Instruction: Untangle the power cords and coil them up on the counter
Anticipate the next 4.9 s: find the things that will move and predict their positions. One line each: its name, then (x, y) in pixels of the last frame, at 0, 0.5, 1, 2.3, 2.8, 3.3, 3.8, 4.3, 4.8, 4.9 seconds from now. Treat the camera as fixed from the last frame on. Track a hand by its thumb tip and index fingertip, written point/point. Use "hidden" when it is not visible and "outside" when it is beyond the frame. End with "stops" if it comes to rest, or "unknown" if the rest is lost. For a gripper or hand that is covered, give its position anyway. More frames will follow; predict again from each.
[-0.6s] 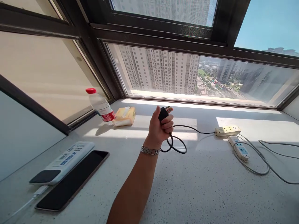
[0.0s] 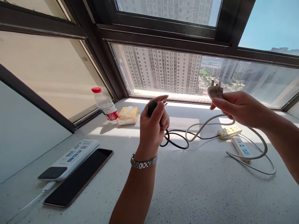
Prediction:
black power cord with yellow power strip: (183, 136) (176, 141) (173, 138) (205, 122) (219, 124) (223, 130) (226, 127) (218, 138) (192, 153) (190, 152)
grey power cord with white power strip: (234, 128) (203, 166) (195, 155) (217, 148) (231, 152) (231, 155) (214, 157) (212, 169) (214, 161) (210, 161)
left hand: (167, 101)/(169, 99) (178, 107)/(169, 107) (117, 94)/(128, 107) (186, 105)/(192, 116) (192, 112)/(196, 116) (192, 114)/(193, 118) (196, 115)/(197, 117) (197, 115)/(194, 110) (181, 102)/(189, 109) (182, 104)/(186, 107)
right hand: (215, 97)/(216, 108) (183, 131)/(177, 126) (196, 137)/(192, 148) (215, 133)/(213, 137) (238, 132)/(235, 133) (253, 124)/(252, 132) (270, 120)/(262, 123) (247, 114)/(236, 114) (208, 139)/(203, 145) (201, 144)/(199, 149)

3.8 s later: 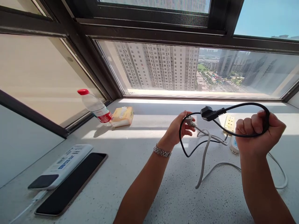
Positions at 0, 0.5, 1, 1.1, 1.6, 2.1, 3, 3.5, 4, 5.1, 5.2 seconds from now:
black power cord with yellow power strip: (220, 124) (212, 137) (185, 154) (183, 154) (166, 130) (174, 107) (176, 128) (170, 120) (158, 127) (181, 150) (187, 160)
grey power cord with white power strip: (208, 159) (204, 171) (200, 169) (196, 169) (189, 141) (190, 130) (191, 114) (187, 138) (177, 133) (186, 148) (189, 157)
left hand: (189, 112)/(192, 114) (190, 112)/(187, 107) (170, 100)/(180, 107) (172, 102)/(177, 105) outside/(112, 8) unknown
right hand: (269, 114)/(259, 117) (243, 108)/(232, 109) (201, 139)/(197, 145) (193, 144)/(193, 150) (197, 169)/(196, 160) (242, 140)/(244, 144) (248, 119)/(248, 127) (200, 139)/(204, 113) (185, 145)/(191, 154) (221, 138)/(232, 145) (223, 145)/(233, 149)

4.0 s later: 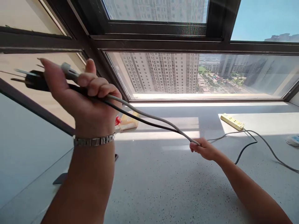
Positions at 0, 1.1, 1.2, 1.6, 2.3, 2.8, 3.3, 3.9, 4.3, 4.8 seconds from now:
black power cord with yellow power strip: (164, 127) (184, 148) (190, 157) (219, 161) (214, 163) (202, 161) (208, 168) (185, 133) (185, 155) (178, 145)
grey power cord with white power strip: (180, 132) (189, 146) (192, 154) (215, 169) (210, 169) (203, 172) (209, 192) (190, 137) (194, 154) (180, 148)
left hand: (53, 66)/(95, 52) (151, 106)/(149, 119) (168, 116)/(161, 127) (204, 136)/(191, 144) (199, 126)/(202, 133) (206, 132)/(208, 139) (181, 121)/(174, 125) (110, 113)/(110, 124) (128, 101)/(129, 118) (94, 105)/(101, 126)
right hand: (188, 143)/(193, 153) (220, 136)/(231, 143) (221, 142)/(231, 146) (235, 130)/(233, 133) (210, 120)/(206, 129) (194, 145)/(198, 152) (254, 169)/(254, 161) (246, 140)/(253, 147) (220, 138)/(226, 122) (196, 159)/(205, 159)

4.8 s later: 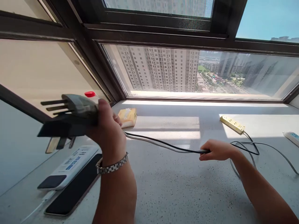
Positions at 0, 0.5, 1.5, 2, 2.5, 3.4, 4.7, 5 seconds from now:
black power cord with yellow power strip: (180, 148) (219, 154) (170, 135) (175, 141) (206, 163) (206, 143) (201, 159) (205, 159)
grey power cord with white power strip: (182, 151) (217, 173) (175, 129) (184, 136) (190, 162) (211, 133) (207, 140) (210, 137)
left hand: (87, 102)/(94, 126) (222, 177)/(211, 178) (125, 98)/(132, 100) (164, 111)/(163, 103) (204, 155)/(206, 156) (205, 136)/(202, 139) (204, 150)/(205, 153) (206, 144)/(206, 146)
right hand: (198, 162)/(208, 162) (232, 144)/(225, 145) (202, 148)/(200, 149) (212, 147)/(212, 156) (229, 123)/(229, 125) (183, 193)/(187, 166) (210, 131)/(219, 141) (211, 130)/(219, 140)

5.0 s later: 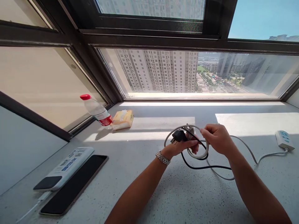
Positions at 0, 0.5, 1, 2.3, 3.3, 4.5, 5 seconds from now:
black power cord with yellow power strip: (196, 159) (196, 161) (195, 153) (181, 131) (187, 131) (208, 142) (191, 142)
grey power cord with white power strip: (201, 137) (194, 138) (197, 135) (188, 141) (203, 132) (200, 163) (194, 145)
left hand: (197, 144)/(198, 145) (195, 136)/(197, 139) (184, 124)/(185, 136) (156, 112)/(155, 110) (100, 105)/(100, 117) (206, 175)/(197, 170) (180, 148)/(176, 155)
right hand: (202, 130)/(209, 139) (193, 134)/(198, 142) (197, 149)/(193, 129) (199, 134)/(205, 110) (257, 130)/(264, 134) (209, 141)/(211, 141) (199, 147)/(201, 150)

